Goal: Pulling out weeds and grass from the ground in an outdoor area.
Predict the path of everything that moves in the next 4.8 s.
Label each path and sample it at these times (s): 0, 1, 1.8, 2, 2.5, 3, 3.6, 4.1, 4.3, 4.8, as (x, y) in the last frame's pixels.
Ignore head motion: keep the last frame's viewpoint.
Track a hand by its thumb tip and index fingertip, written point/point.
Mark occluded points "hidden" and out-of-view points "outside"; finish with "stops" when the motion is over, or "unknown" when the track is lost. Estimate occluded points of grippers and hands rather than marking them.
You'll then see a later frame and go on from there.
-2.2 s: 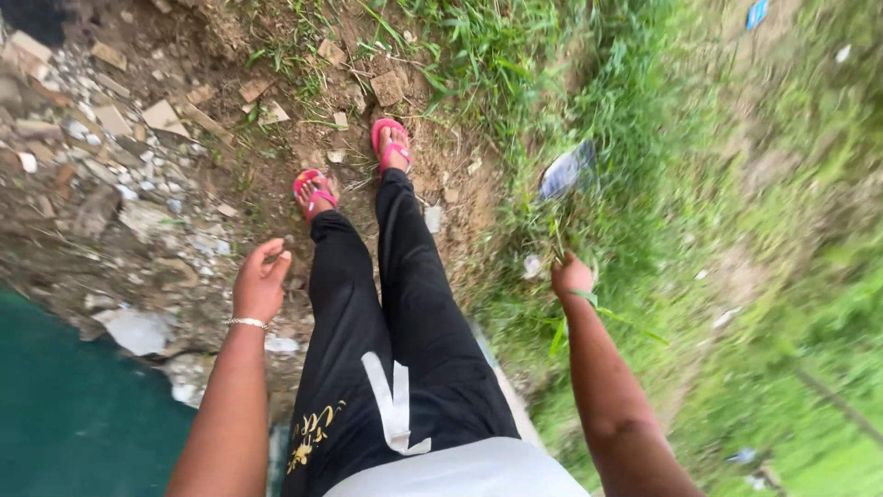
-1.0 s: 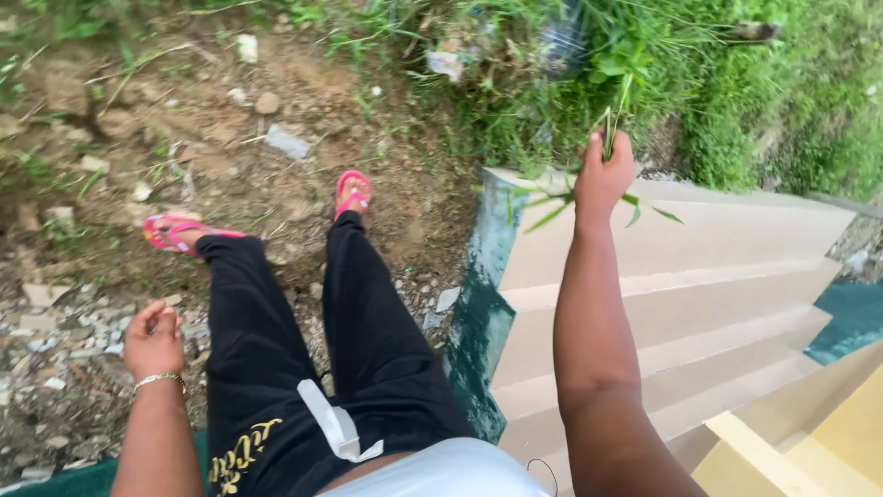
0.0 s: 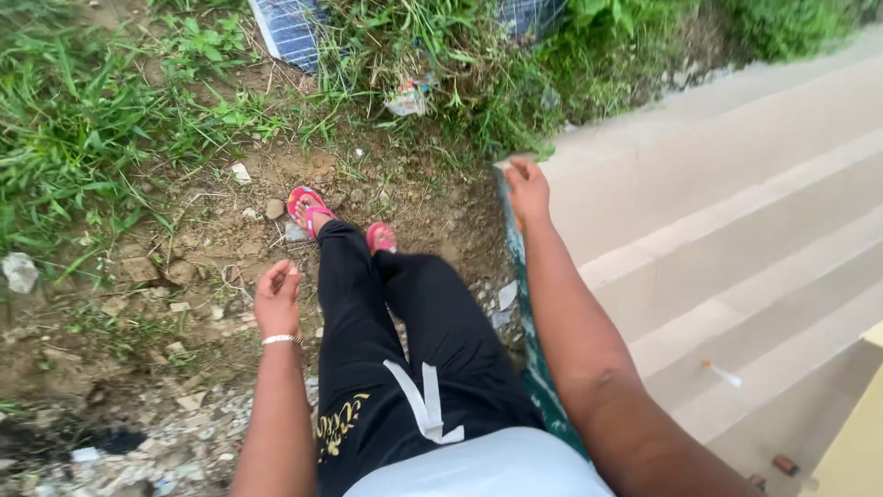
tangled heap of long grass: (400, 41) (400, 41) (427, 38) (421, 15) outside outside (281, 36) stops
left hand: (295, 273)/(289, 266) (500, 185)/(495, 180) (428, 88)/(420, 83) (424, 71)/(417, 65) (420, 76)/(414, 70) (426, 85)/(420, 80) (441, 109)/(437, 105) (445, 117)/(441, 114) (442, 122)/(438, 120) (446, 136)/(441, 133)
right hand: (506, 170)/(511, 163) (554, 130)/(537, 139) (473, 94)/(460, 109) (473, 56)/(461, 68) (475, 50)/(474, 67) (437, 62)/(418, 67) (423, 121)/(418, 114) (482, 131)/(482, 131) (488, 139)/(491, 138) (518, 138)/(525, 125)

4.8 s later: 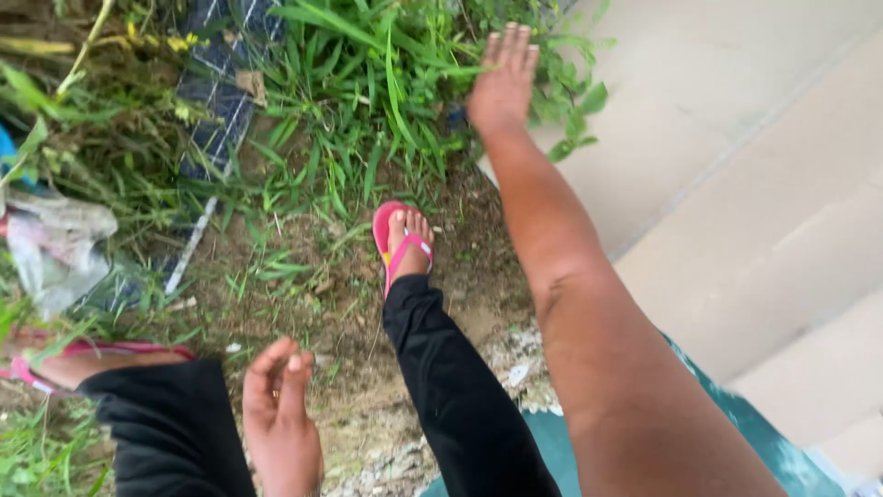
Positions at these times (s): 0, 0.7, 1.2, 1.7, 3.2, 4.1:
branching small-leaved weed: (552, 83) (486, 120) (273, 20) outside stops
green grass tuft: hidden hidden (427, 99) (427, 99) (424, 74) outside
left hand: (293, 363)/(285, 345) (398, 362)/(380, 337) (330, 348)/(321, 325) (250, 379)/(229, 359) (172, 402)/(166, 365) (164, 372)/(152, 344)
right hand: (491, 85)/(496, 32) (459, 144)/(455, 149) outside (219, 115)/(212, 74) (401, 90)/(406, 74) outside

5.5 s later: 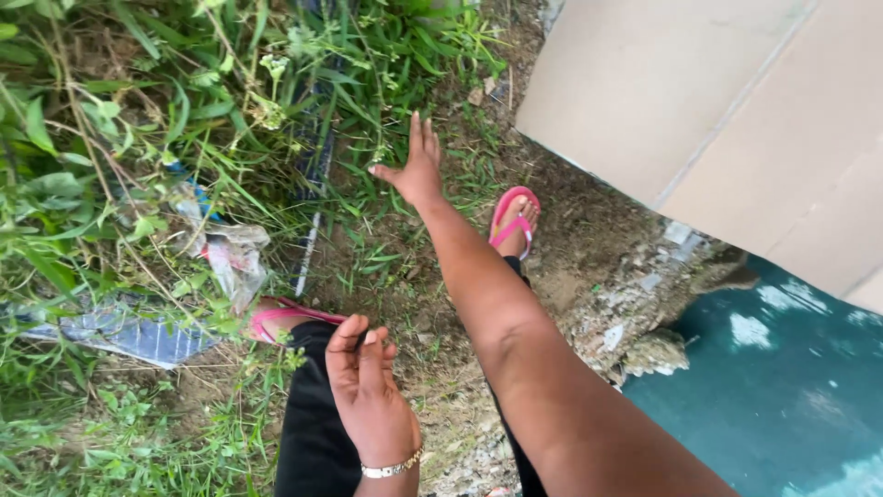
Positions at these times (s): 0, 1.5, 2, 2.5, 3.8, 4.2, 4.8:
short grass sprig: (393, 138) (392, 121) (351, 162) hidden hidden hidden hidden
green grass tuft: (400, 90) (400, 90) (400, 90) (392, 101) (60, 201) hidden hidden
short grass sprig: hidden hidden hidden hidden hidden (417, 179) (424, 147)
left hand: (369, 341)/(356, 323) (413, 345)/(406, 326) (426, 331)/(420, 313) (428, 330)/(420, 312) (327, 353)/(320, 332) (351, 354)/(350, 332) (407, 355)/(403, 334)
right hand: (377, 170)/(417, 113) (401, 136)/(398, 117) (368, 152)/(349, 127) (384, 125)/(384, 130) (240, 202)/(238, 137) (401, 215)/(408, 173) (446, 157)/(432, 148)

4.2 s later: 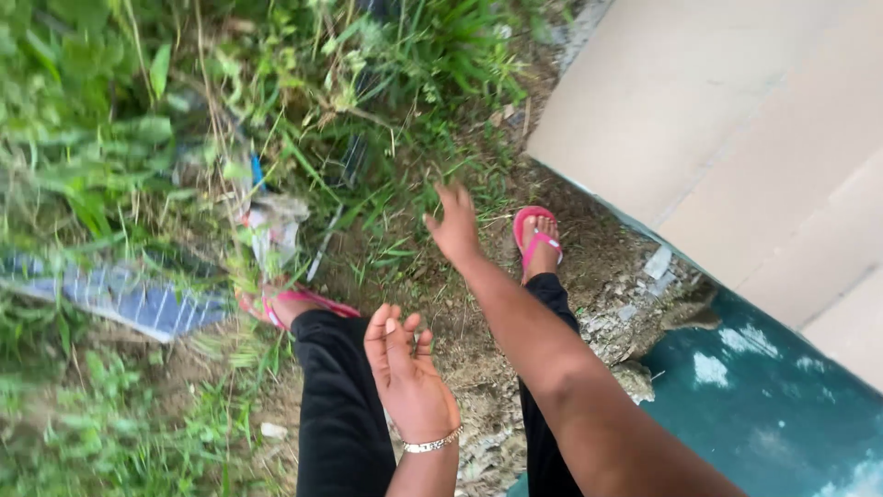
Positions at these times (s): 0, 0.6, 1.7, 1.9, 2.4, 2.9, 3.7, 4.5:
short grass sprig: (441, 186) (448, 160) hidden hidden hidden hidden hidden hidden
green grass tuft: hidden hidden (401, 127) (399, 120) (400, 131) (370, 184) hidden hidden
short grass sprig: hidden hidden hidden hidden hidden hidden (439, 178) (362, 202)
left hand: (389, 327)/(386, 309) (434, 337)/(429, 320) (434, 325)/(430, 313) (436, 323)/(432, 312) (446, 326)/(440, 314) (449, 328)/(441, 312) (463, 330)/(456, 316) (441, 327)/(435, 313)
right hand: (422, 218)/(434, 180) (468, 171)/(456, 161) (388, 123)/(409, 123) (388, 119)/(405, 123) (405, 139)/(406, 140) (402, 214)/(398, 203) (441, 194)/(437, 184) (387, 207)/(386, 219)

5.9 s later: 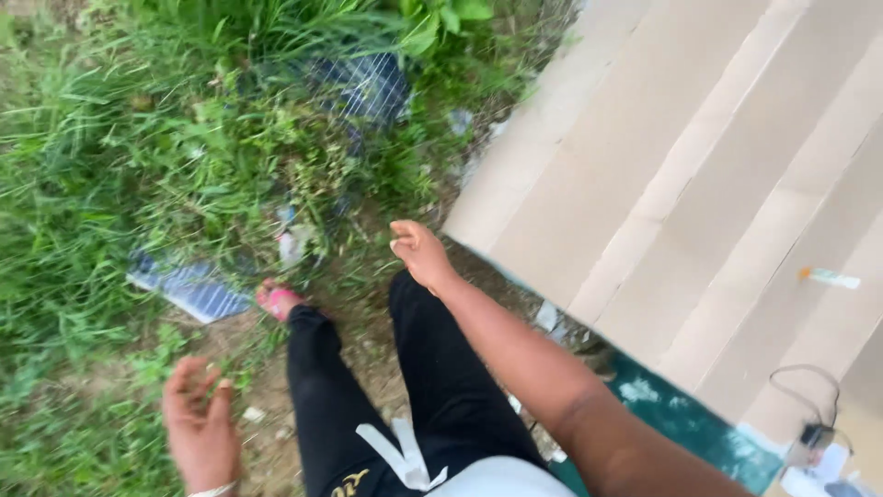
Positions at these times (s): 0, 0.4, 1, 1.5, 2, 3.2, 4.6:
left hand: (230, 379)/(199, 359) (276, 358)/(250, 349) (286, 331)/(269, 328) (347, 180)/(337, 177) (475, 55)/(458, 47) (523, 62)/(513, 68) outside/(525, 5)
right hand: (396, 242)/(397, 225) (543, 204)/(543, 184) (565, 95)/(560, 85) outside outside outside (495, 12)/(488, 23)

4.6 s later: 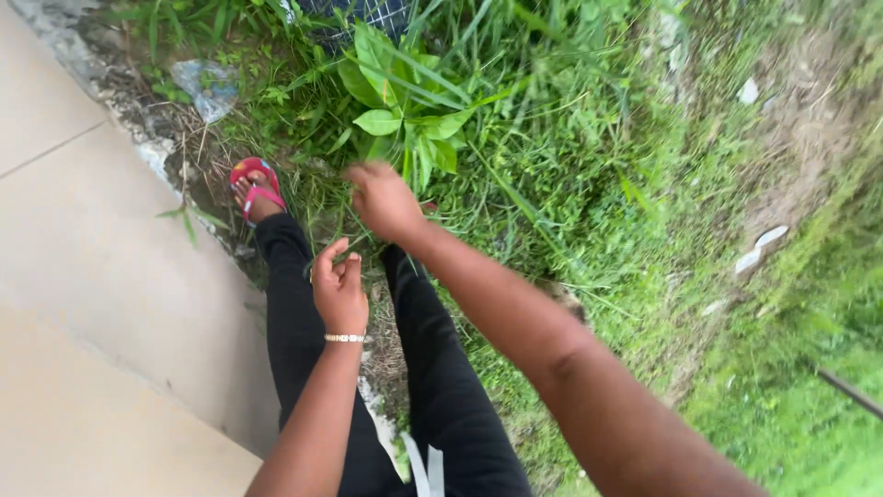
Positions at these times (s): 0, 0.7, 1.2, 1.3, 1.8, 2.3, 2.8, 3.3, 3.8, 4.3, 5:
broad-leaved weed: (407, 113) (406, 136) (396, 126) (385, 118) (404, 149) (410, 131) (405, 130) (362, 116) stops
left hand: (355, 254)/(345, 242) (336, 261)/(329, 250) (375, 274)/(371, 263) (373, 274)/(368, 264) (373, 284)/(368, 274) (372, 288)/(367, 278) (352, 288)/(348, 279) (369, 239)/(362, 229) (353, 221)/(346, 213) (334, 217)/(327, 208) (232, 180)/(189, 167)
right hand: (357, 187)/(347, 168) (400, 184)/(398, 158) (392, 141)/(397, 124) (390, 114)/(385, 86) (391, 162)/(400, 138) (412, 137)/(408, 133) (409, 134)/(418, 133) (364, 72)/(375, 57) (321, 112)/(324, 95) (329, 140)/(337, 113) (293, 149)/(268, 117)

